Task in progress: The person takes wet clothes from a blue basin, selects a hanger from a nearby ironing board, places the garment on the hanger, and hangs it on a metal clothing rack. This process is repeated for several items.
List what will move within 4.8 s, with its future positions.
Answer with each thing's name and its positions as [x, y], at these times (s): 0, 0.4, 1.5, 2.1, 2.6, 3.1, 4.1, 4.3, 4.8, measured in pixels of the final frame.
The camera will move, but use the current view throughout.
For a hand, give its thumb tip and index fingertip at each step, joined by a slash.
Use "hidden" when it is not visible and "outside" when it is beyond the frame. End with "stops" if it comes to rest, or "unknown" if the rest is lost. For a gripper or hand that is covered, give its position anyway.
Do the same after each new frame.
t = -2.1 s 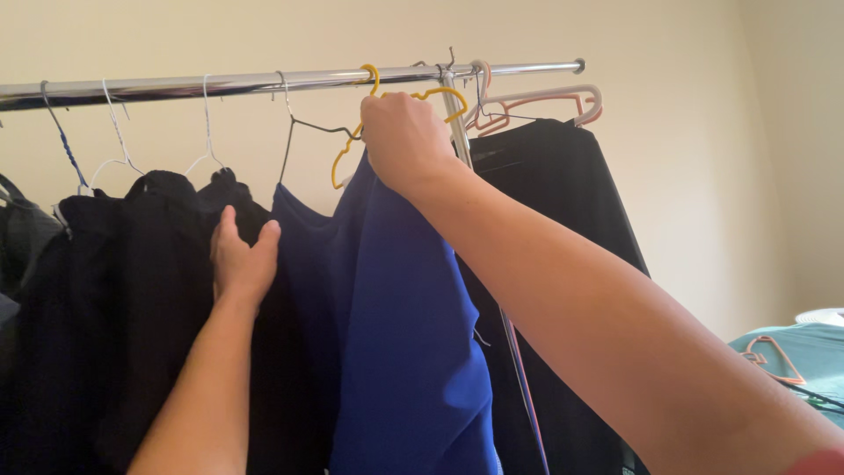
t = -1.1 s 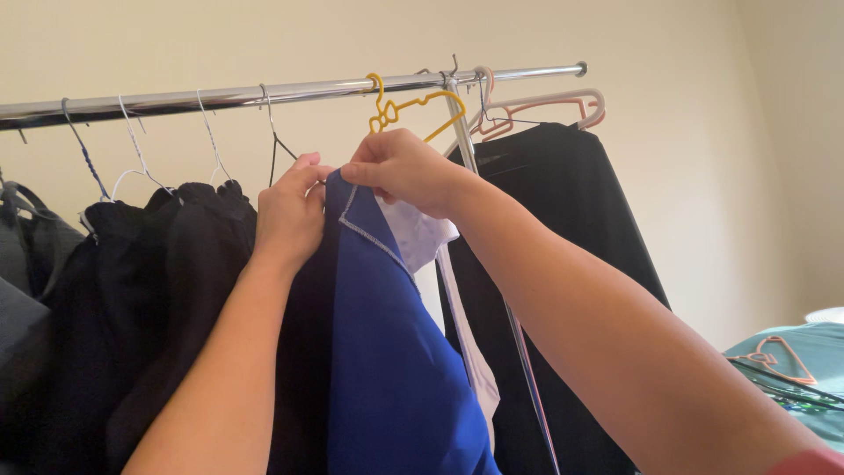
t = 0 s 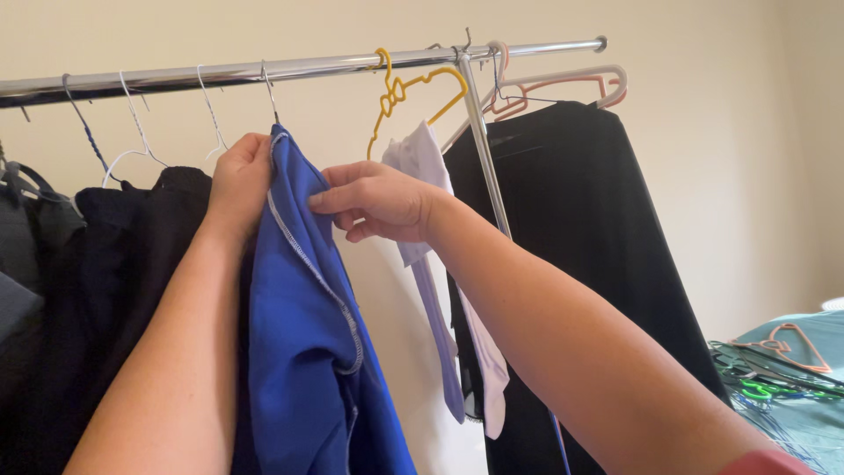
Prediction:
royal blue shirt: [310, 323] [346, 315] [420, 363] [477, 453] [477, 453] hidden hidden hidden hidden
dark wire hanger: [276, 119] [269, 129] [254, 82] [254, 82] hidden hidden hidden hidden hidden
left hand: [270, 137]/[286, 151] [270, 144]/[282, 163] [344, 244]/[314, 219] [456, 314]/[381, 291] [660, 349]/[567, 334] [818, 323]/[717, 308] outside outside outside
right hand: [316, 201]/[307, 199] [346, 192]/[344, 183] [382, 288]/[342, 195] [565, 387]/[509, 360] [802, 389]/[721, 337] outside outside outside outside

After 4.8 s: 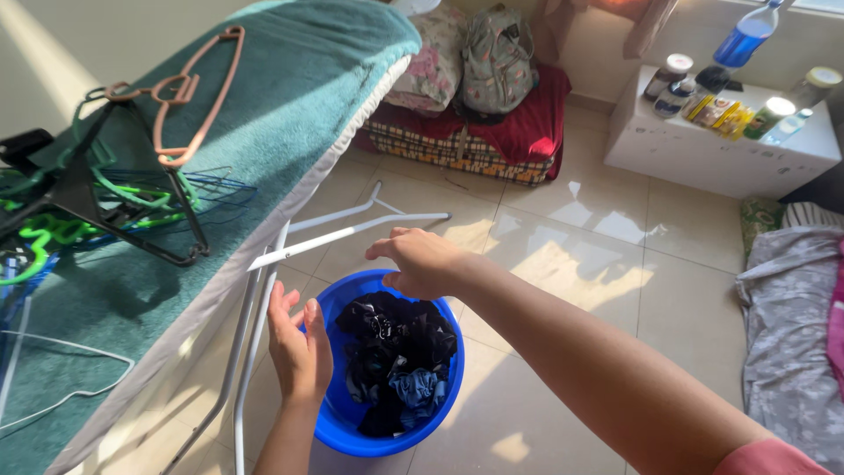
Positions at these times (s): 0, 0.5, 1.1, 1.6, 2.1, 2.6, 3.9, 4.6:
navy shirt with white seams: [422, 336] [422, 336] [412, 336] [403, 337] [370, 344] [276, 395] outside outside
white wire hanger: [53, 376] [53, 376] [53, 376] [53, 376] [53, 376] [53, 376] outside outside
left hand: [313, 302]/[276, 284] [351, 317]/[328, 307] [379, 323]/[370, 312] [383, 312]/[383, 309] [290, 354]/[289, 334] [150, 413]/[171, 389] outside unknown
right hand: [389, 284]/[370, 255] [405, 315]/[395, 298] [419, 323]/[414, 325] [386, 293]/[379, 296] [336, 266]/[332, 268] [221, 312]/[231, 308] [6, 330]/[14, 321] outside

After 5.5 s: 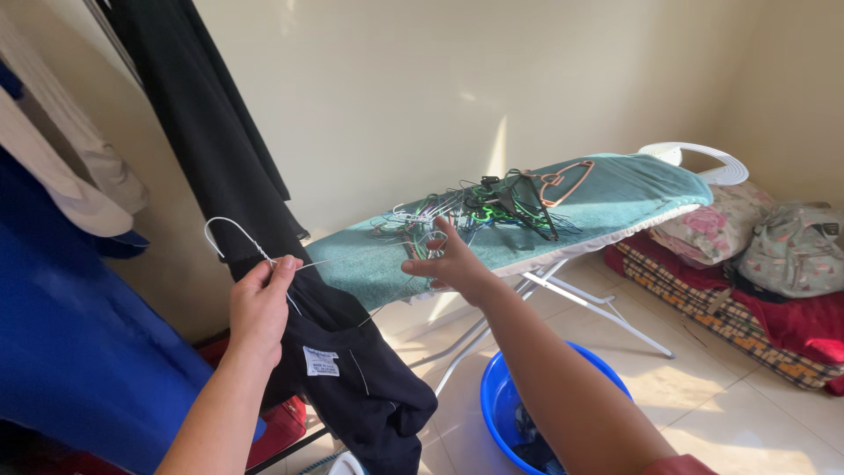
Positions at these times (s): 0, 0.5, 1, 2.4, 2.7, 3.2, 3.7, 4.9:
navy shirt with white seams: [350, 383] [247, 413] [175, 451] [144, 356] [156, 355] [150, 342] [135, 351] [67, 216]
white wire hanger: [330, 284] [238, 294] [137, 339] [71, 290] [86, 290] [78, 276] [81, 263] outside
left hand: [290, 258]/[300, 265] [165, 294]/[186, 297] [47, 351]/[79, 354] [25, 289]/[45, 300] [45, 285]/[54, 295] [39, 273]/[49, 284] [78, 252]/[93, 262] outside
right hand: [405, 266]/[439, 221] [258, 363]/[276, 334] [241, 348]/[235, 313] [220, 251]/[188, 244] [237, 267]/[192, 259] [221, 252]/[187, 245] [170, 264]/[148, 244] outside

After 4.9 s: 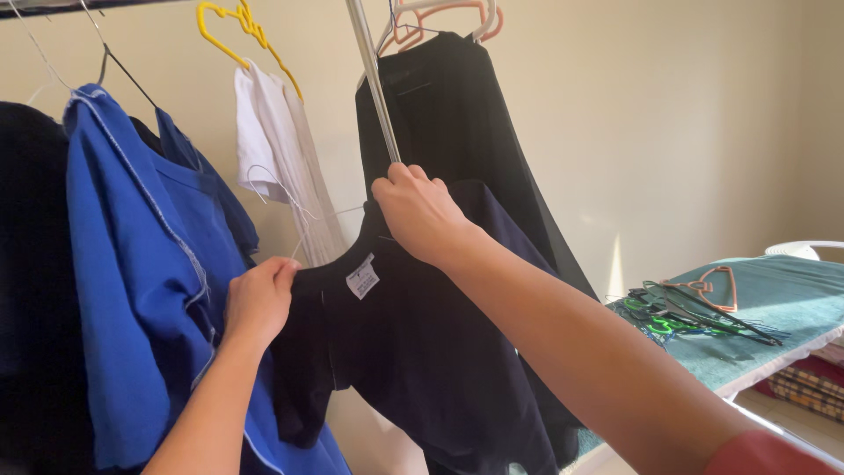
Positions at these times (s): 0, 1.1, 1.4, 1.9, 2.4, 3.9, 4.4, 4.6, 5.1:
royal blue shirt: [158, 290] [116, 243] [100, 252] [83, 262] [59, 270] hidden hidden hidden hidden
navy shirt with white seams: [415, 343] [294, 183] [268, 183] [251, 221] [207, 244] hidden hidden hidden hidden
white wire hanger: [314, 224] [207, 21] [205, 5] [145, 62] [123, 72] hidden hidden hidden hidden
left hand: [292, 262]/[291, 261] [181, 173]/[142, 171] [157, 184]/[118, 182] [131, 193]/[103, 189] [126, 216]/[103, 214] [581, 253]/[516, 240] [699, 241]/[637, 226] [720, 246]/[660, 233] [760, 263]/[700, 253]
right hand: [399, 208]/[391, 204] [298, 25]/[297, 22] [275, 27]/[277, 30] [226, 99]/[231, 101] [215, 199]/[203, 104] [717, 247]/[678, 191] [812, 246]/[779, 200] [837, 246]/[803, 204] outside/[831, 233]

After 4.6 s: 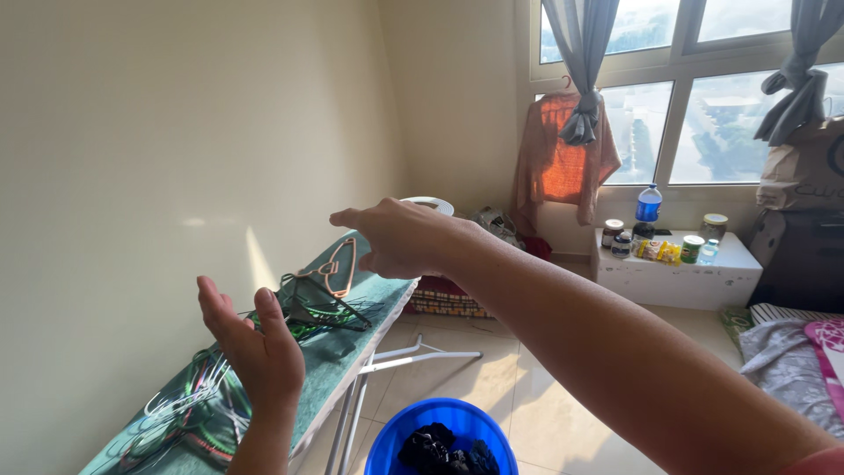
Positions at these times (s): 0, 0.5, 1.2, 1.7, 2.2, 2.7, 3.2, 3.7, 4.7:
black shirt with white label: [429, 445] [429, 445] [429, 445] [429, 445] [429, 445] [429, 445] [429, 445] [413, 419] [425, 378]
left hand: [263, 293]/[202, 282] [338, 277]/[292, 272] [407, 321]/[385, 307] [430, 384]/[415, 371] [416, 418]/[402, 407] [418, 431]/[402, 423] [416, 428]/[406, 419] [413, 431]/[411, 422] [404, 377]/[408, 372]
right hand: [365, 270]/[337, 219] [410, 264]/[389, 226] [427, 322]/[407, 299] [449, 378]/[436, 361] [455, 421]/[445, 409] [449, 453]/[439, 440] [449, 460]/[439, 440] [445, 456]/[436, 431] [415, 404]/[420, 387]

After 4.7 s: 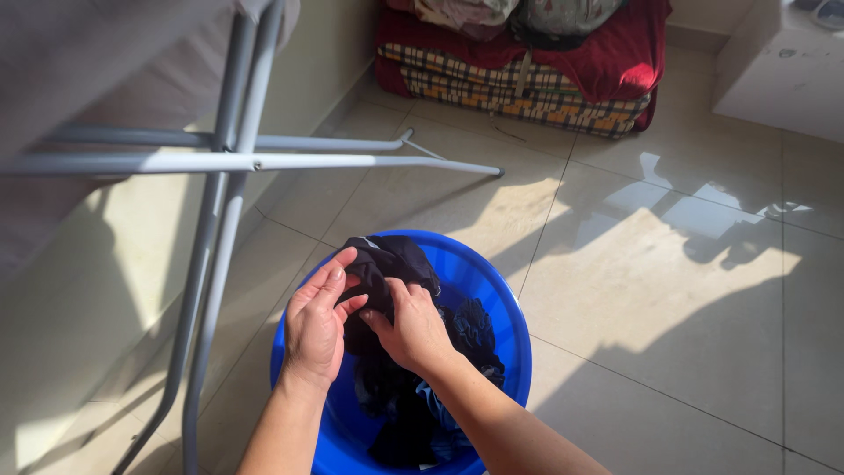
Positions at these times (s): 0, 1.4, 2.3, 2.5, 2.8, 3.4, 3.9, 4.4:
left hand: [337, 267]/[354, 252] outside unknown

